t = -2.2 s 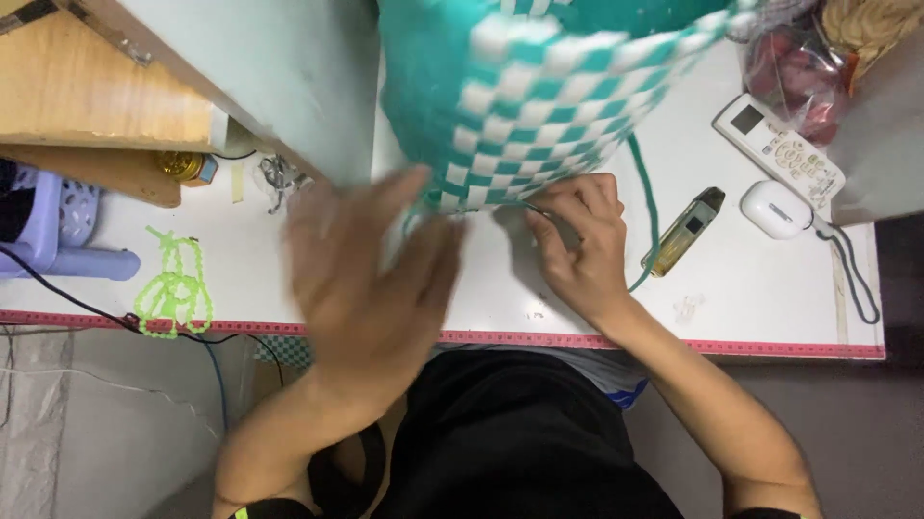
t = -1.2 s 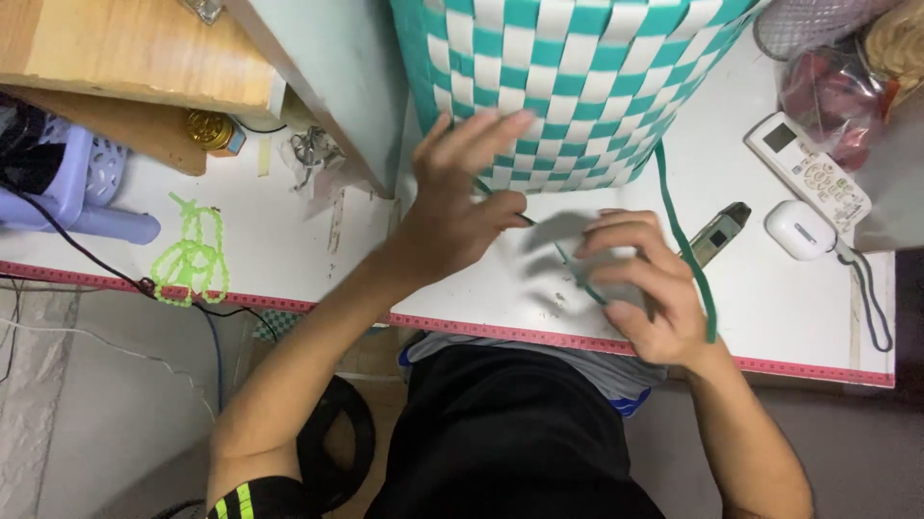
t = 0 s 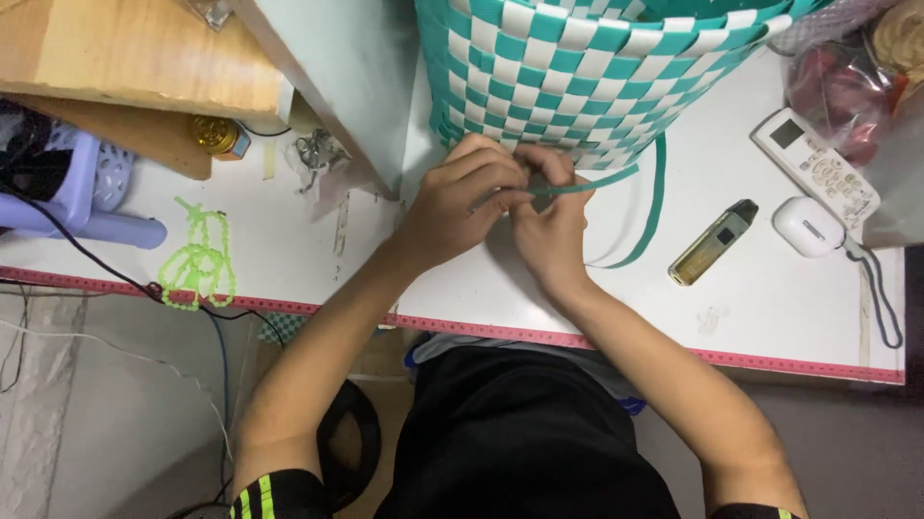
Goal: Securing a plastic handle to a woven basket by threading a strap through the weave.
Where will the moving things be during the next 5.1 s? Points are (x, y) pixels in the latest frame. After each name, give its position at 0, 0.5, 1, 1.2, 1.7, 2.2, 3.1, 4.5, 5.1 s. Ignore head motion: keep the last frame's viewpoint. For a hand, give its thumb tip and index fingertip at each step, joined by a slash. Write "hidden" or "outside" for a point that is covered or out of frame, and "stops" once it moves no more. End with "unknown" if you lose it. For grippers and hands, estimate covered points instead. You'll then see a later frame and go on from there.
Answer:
teal and white woven basket: (570, 72) (583, 70) (593, 62) (595, 64) (591, 67) (594, 75) (595, 77) (562, 74) (555, 81)
teal plastic strap: (563, 189) (530, 200) (503, 176) (501, 177) (507, 178) (506, 170) (525, 182) (543, 212) (516, 240)
left hand: (536, 194)/(522, 193) (507, 217)/(485, 222) (478, 192)/(489, 172) (477, 189)/(483, 178) (485, 198)/(498, 190) (504, 176)/(495, 160) (519, 176)/(508, 187) (570, 193)/(544, 197) (517, 236)/(508, 227)
right hand: (504, 182)/(513, 150) (506, 164)/(521, 171) (521, 160)/(525, 171) (521, 162)/(523, 171) (526, 165)/(523, 172) (518, 199)/(516, 168) (535, 184)/(541, 175) (612, 240)/(595, 245) (527, 210)/(536, 171)

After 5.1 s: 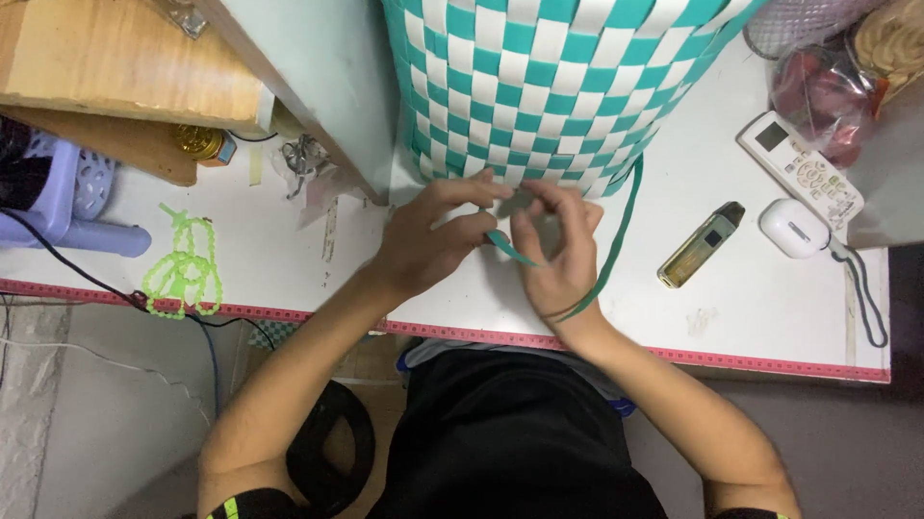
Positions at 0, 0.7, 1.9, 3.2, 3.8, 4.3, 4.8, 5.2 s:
teal and white woven basket: (541, 87) (523, 92) (539, 85) (582, 84) (581, 91) (580, 93) (583, 92) (592, 81)
teal plastic strap: (505, 245) (533, 221) (509, 205) (485, 199) (483, 204) (483, 206) (497, 206) (518, 198)
left hand: (506, 242)/(497, 232) (510, 236)/(480, 253) (496, 222)/(502, 200) (519, 196)/(505, 199) (518, 206)/(495, 212) (514, 213)/(491, 213) (516, 211)/(500, 214) (512, 198)/(507, 203)
right hand: (516, 215)/(525, 176) (525, 195)/(535, 201) (521, 209)/(525, 194) (555, 217)/(535, 199) (556, 224)/(537, 199) (552, 222)/(536, 204) (539, 207)/(536, 206) (557, 217)/(549, 200)

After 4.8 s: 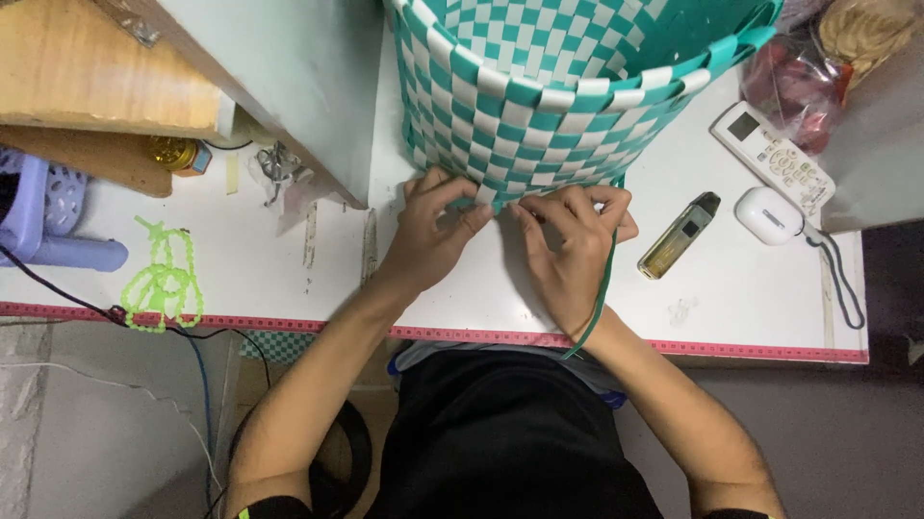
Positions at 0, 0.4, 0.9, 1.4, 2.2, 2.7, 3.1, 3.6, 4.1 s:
teal and white woven basket: (556, 89) (565, 79) (559, 72) (558, 80) (563, 79) (572, 79) (579, 77) stops
teal plastic strap: (476, 206) (498, 197) (484, 196) (486, 187) (519, 178) (522, 185) (521, 184) (528, 183) (528, 188)
left hand: (496, 210)/(480, 214) (492, 197)/(487, 203) (513, 186)/(492, 192) (509, 179)/(492, 191) (499, 174)/(497, 192) (497, 178)/(496, 195) (499, 182)/(496, 201) (513, 183)/(507, 200) (511, 189)/(511, 195)
right hand: (519, 205)/(515, 205) (537, 214)/(528, 198) (528, 222)/(536, 181) (532, 213)/(537, 170) (554, 208)/(546, 176) (552, 209)/(542, 180) (540, 209)/(532, 182) (535, 192)/(529, 189) (532, 192)/(527, 214)

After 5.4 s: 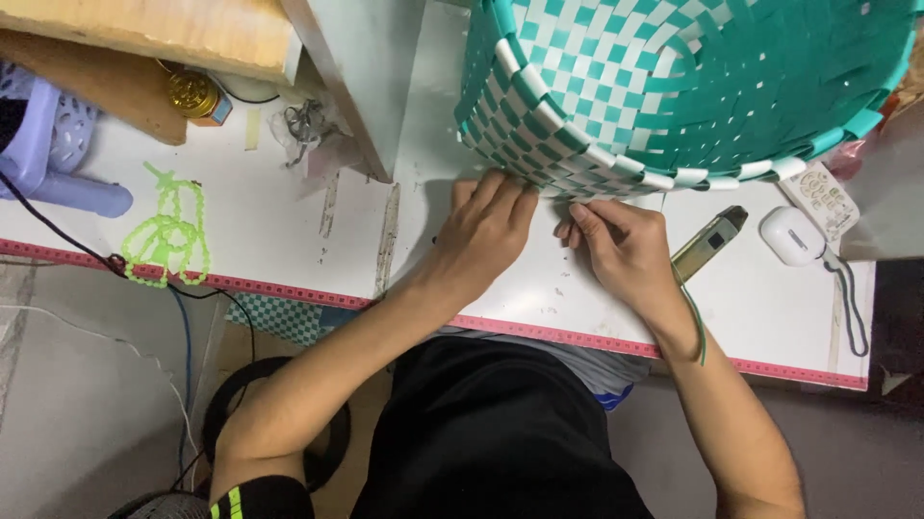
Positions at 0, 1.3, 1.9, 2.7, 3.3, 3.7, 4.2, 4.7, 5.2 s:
teal and white woven basket: (657, 87) (678, 93) (635, 91) (597, 85) (598, 87) (622, 83) (636, 82) (650, 72) (622, 68)
teal plastic strap: (557, 199) (536, 239) (525, 219) (542, 200) (538, 196) (562, 185) (571, 184) (572, 174) (625, 179)
left hand: (512, 199)/(532, 199) (684, 51)/(769, 54) (548, 60)/(712, 39) (541, 212)/(544, 193) (502, 213)/(523, 205) (516, 186)/(529, 191) (528, 181)/(531, 187) (535, 173)/(541, 179) (643, 91)/(671, 97)
right hand: (570, 201)/(564, 236) (593, 217)/(606, 238) (634, 216)/(649, 219) (585, 201)/(594, 188) (593, 198)/(598, 194) (599, 215)/(602, 185) (595, 197)/(595, 180) (589, 182)/(588, 177) (610, 185)/(622, 196)

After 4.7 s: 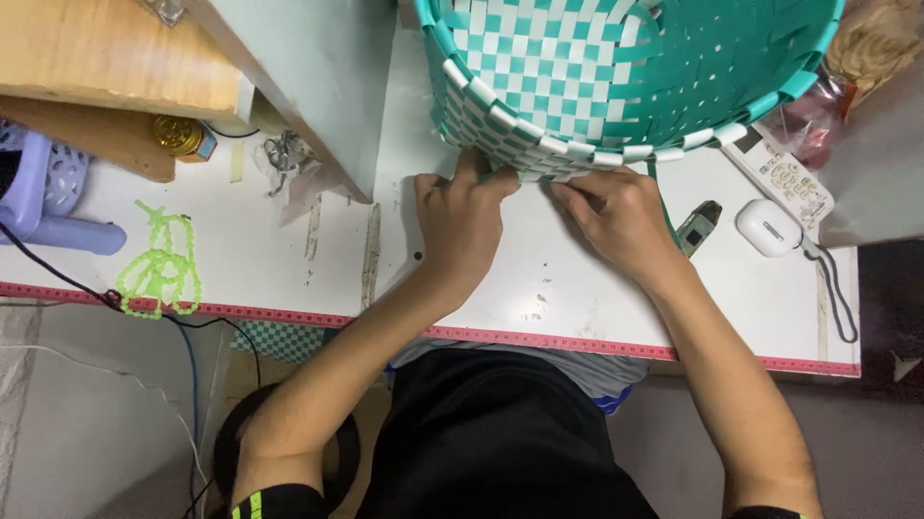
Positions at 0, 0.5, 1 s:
teal and white woven basket: (606, 79) (581, 77) (572, 82)
teal plastic strap: (543, 180) (594, 181) (600, 190)
left hand: (507, 182)/(513, 188) (590, 98)/(603, 104) (585, 64)/(591, 10)
right hand: (560, 187)/(559, 183) (581, 188)/(593, 198) (615, 196)/(617, 201)

